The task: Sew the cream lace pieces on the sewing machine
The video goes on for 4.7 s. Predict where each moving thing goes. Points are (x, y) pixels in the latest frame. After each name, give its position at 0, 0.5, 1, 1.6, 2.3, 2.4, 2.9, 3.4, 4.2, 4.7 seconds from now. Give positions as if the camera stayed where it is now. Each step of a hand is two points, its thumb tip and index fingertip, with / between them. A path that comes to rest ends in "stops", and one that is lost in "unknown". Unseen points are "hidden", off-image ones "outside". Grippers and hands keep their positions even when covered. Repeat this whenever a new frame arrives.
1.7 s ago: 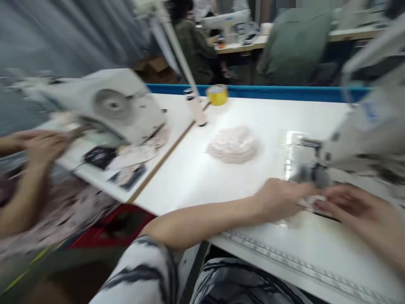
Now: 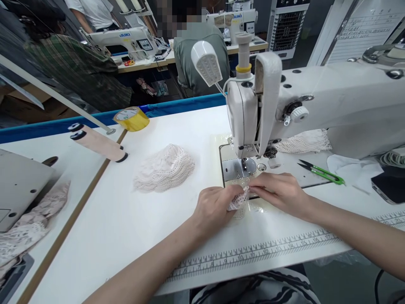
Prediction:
cream lace piece: (239, 201) (240, 211) (242, 212) (240, 213) (240, 213) (242, 219) (243, 195) (239, 188) stops
left hand: (240, 195)/(241, 194) (239, 200)/(254, 191) (247, 204)/(249, 202) (244, 205)/(247, 209) (244, 206)/(252, 204) (248, 206)/(250, 210) (247, 192)/(243, 170) (252, 198)/(254, 186) stops
right hand: (255, 190)/(249, 188) (258, 209)/(254, 207) (258, 210)/(256, 210) (258, 212)/(256, 211) (260, 213)/(258, 213) (259, 206)/(258, 210) (254, 179)/(252, 183) (258, 177)/(249, 174) (261, 182)/(252, 182) (260, 180)/(249, 179)

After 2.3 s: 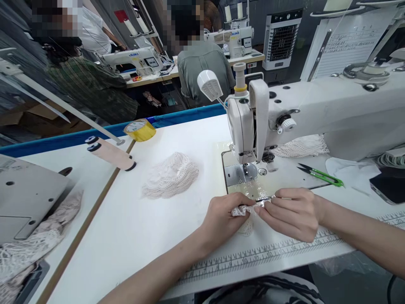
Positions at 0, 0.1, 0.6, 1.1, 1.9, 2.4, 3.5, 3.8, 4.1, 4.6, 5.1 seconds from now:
cream lace piece: (243, 215) (245, 221) (246, 198) (242, 192) (241, 190) (240, 189) (241, 187) (242, 186) (242, 186) (242, 185) (245, 184)
left hand: (247, 209)/(254, 207) (250, 209)/(252, 212) (250, 196)/(245, 175) (254, 201)/(255, 189) (254, 202)/(253, 187) (254, 203)/(253, 187) (255, 199)/(252, 182) (254, 197)/(252, 180) (253, 195)/(251, 180) stops
right hand: (261, 215)/(260, 215) (261, 208)/(260, 211) (255, 183)/(254, 187) (259, 181)/(251, 178) (262, 186)/(254, 186) (261, 184)/(251, 183) (260, 183)/(253, 181) (260, 181)/(254, 180) (260, 181)/(254, 177) stops

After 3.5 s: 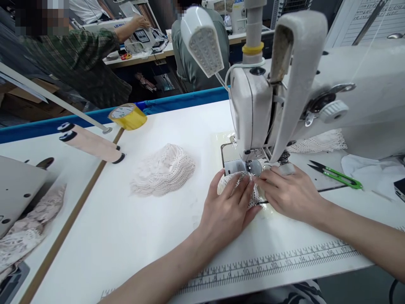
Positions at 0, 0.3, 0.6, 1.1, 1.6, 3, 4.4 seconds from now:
cream lace piece: (244, 187) (244, 187) (244, 186) (244, 185) (248, 184) (248, 177) (246, 173)
left hand: (260, 203)/(257, 182) (259, 200)/(257, 180) (258, 198)/(255, 179) (258, 196)/(255, 178) (258, 196)/(255, 178) (232, 172)/(244, 175) (253, 172)/(249, 174)
right hand: (266, 184)/(257, 180) (266, 182)/(258, 179) (266, 181)/(258, 175) (267, 181)/(257, 173) (267, 180)/(258, 173) (260, 178)/(256, 177) (263, 170)/(258, 170)

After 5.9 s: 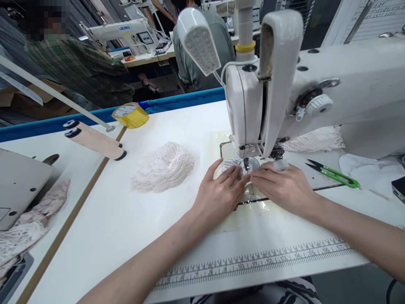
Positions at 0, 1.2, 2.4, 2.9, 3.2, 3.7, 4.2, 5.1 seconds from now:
cream lace piece: (232, 168) (229, 168) (231, 161) (231, 159) (231, 157) (248, 188) (252, 180) (254, 174)
left hand: (245, 185)/(251, 177) (250, 195)/(253, 181) (251, 189)/(252, 175) (250, 189)/(252, 174) (242, 181)/(246, 172) (235, 181)/(244, 176) (244, 191)/(251, 180) (257, 202)/(252, 182)
right hand: (261, 176)/(256, 181) (256, 182)/(253, 178) (255, 179)/(254, 169) (254, 179)/(254, 168) (254, 182)/(253, 180) (253, 194)/(247, 194) (257, 178)/(255, 170) (261, 180)/(252, 176)

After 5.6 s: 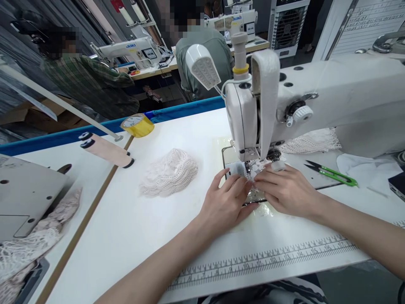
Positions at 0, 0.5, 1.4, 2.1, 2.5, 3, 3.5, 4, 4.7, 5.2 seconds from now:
cream lace piece: (254, 175) (255, 175) (253, 173) (254, 173) (253, 171) (252, 170) (253, 170) (258, 169) (269, 206) (193, 218)
left hand: (258, 202)/(254, 185) (257, 198)/(253, 183) (256, 197)/(252, 183) (254, 194)/(249, 181) (253, 192)/(248, 178) (251, 186)/(246, 173) (250, 183)/(245, 171) (249, 184)/(242, 173) (251, 203)/(252, 198) (193, 220)/(202, 206)
right hand: (266, 186)/(257, 188) (266, 183)/(255, 184) (267, 182)/(257, 186) (266, 180)/(256, 182) (267, 181)/(254, 182) (265, 182)/(252, 179) (264, 180)/(251, 175) (265, 176)/(257, 166) unknown

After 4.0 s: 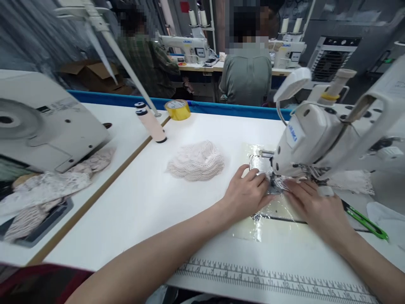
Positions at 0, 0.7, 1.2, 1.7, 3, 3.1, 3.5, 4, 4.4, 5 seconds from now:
cream lace piece: (286, 185) (298, 223) (228, 208) (176, 225) (199, 158) stops
cream lace piece: (348, 181) (348, 181) (348, 181) (348, 181) (348, 181) (348, 181) (348, 181) (346, 174) (345, 175) (277, 211)
left hand: (277, 196)/(270, 184) (280, 215)/(280, 210) (244, 209)/(254, 199) (158, 209)/(161, 208) (184, 180)/(189, 160) (190, 185)/(198, 167) (253, 225)/(264, 216) (265, 202)/(275, 198) (262, 195)/(267, 192) (266, 201)/(258, 204)

